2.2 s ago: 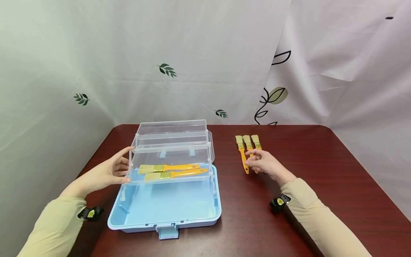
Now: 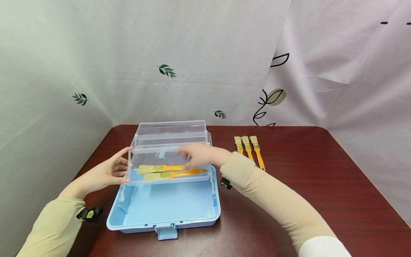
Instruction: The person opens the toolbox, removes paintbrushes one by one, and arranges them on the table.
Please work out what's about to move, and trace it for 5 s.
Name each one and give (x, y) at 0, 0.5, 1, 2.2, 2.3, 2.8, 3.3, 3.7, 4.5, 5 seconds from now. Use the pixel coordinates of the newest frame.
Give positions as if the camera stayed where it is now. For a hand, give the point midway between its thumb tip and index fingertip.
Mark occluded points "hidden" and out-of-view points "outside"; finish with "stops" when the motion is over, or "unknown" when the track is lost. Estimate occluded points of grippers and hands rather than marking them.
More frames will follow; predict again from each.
yellow-handled paintbrush: (168, 168) (168, 168) (168, 167) (169, 164) (169, 165) (170, 165) (172, 163) (173, 161) (174, 152) (179, 149)
right hand: (174, 164) (171, 165) (171, 164) (172, 168) (173, 168) (175, 167) (178, 165) (179, 165) (181, 161) (184, 160)

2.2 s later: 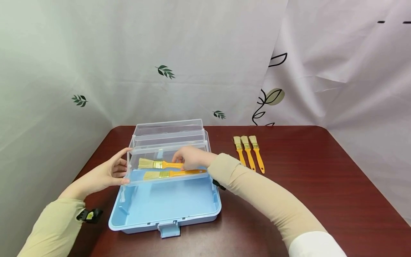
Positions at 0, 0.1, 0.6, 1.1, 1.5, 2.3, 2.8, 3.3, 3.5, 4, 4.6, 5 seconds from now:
yellow-handled paintbrush: (168, 165) (168, 165) (170, 165) (171, 163) (172, 162) (174, 152) (178, 149) (189, 144) (200, 141) (214, 148) (227, 152) (234, 148)
right hand: (172, 168) (172, 168) (174, 167) (177, 165) (178, 165) (180, 161) (183, 160) (193, 157) (201, 155) (215, 159) (227, 161) (234, 157)

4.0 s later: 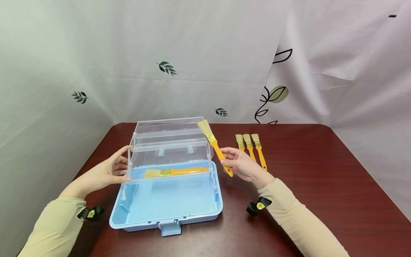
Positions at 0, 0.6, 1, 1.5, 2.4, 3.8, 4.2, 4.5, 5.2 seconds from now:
yellow-handled paintbrush: (215, 146) (229, 150) (236, 147) (255, 144) (271, 147) (269, 151) stops
right hand: (216, 158) (228, 160) (236, 156) (254, 150) (269, 153) (269, 159) stops

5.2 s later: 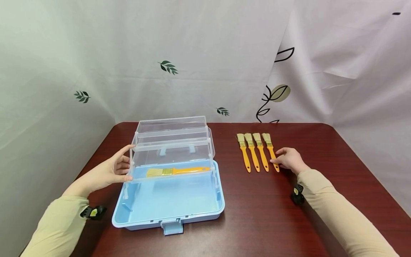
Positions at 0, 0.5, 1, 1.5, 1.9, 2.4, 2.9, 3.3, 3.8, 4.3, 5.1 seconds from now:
right hand: (272, 159) (273, 155) (268, 156) (258, 162) (252, 166) (247, 164) (227, 152) (202, 150) (177, 159) (176, 163) (176, 169)

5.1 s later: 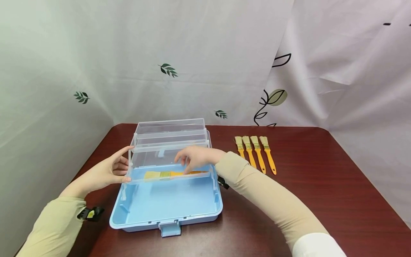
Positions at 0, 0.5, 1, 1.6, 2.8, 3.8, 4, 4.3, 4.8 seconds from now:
yellow-handled paintbrush: (176, 173) (176, 173) (176, 174) (176, 173) (174, 167) (176, 154) (182, 150) (189, 151) (201, 157)
right hand: (175, 170) (174, 173) (174, 172) (175, 174) (174, 169) (175, 156) (180, 153) (187, 153) (198, 160)

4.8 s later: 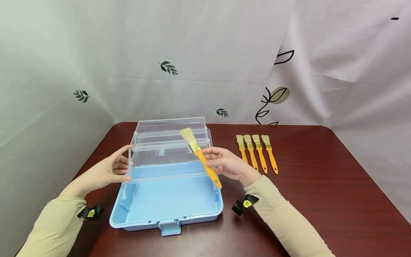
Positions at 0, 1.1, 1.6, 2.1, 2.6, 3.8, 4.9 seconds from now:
yellow-handled paintbrush: (201, 156) (226, 167) (246, 163) (270, 155) (282, 152) stops
right hand: (198, 160) (225, 169) (246, 166) (270, 156) (280, 153) (280, 155) unknown

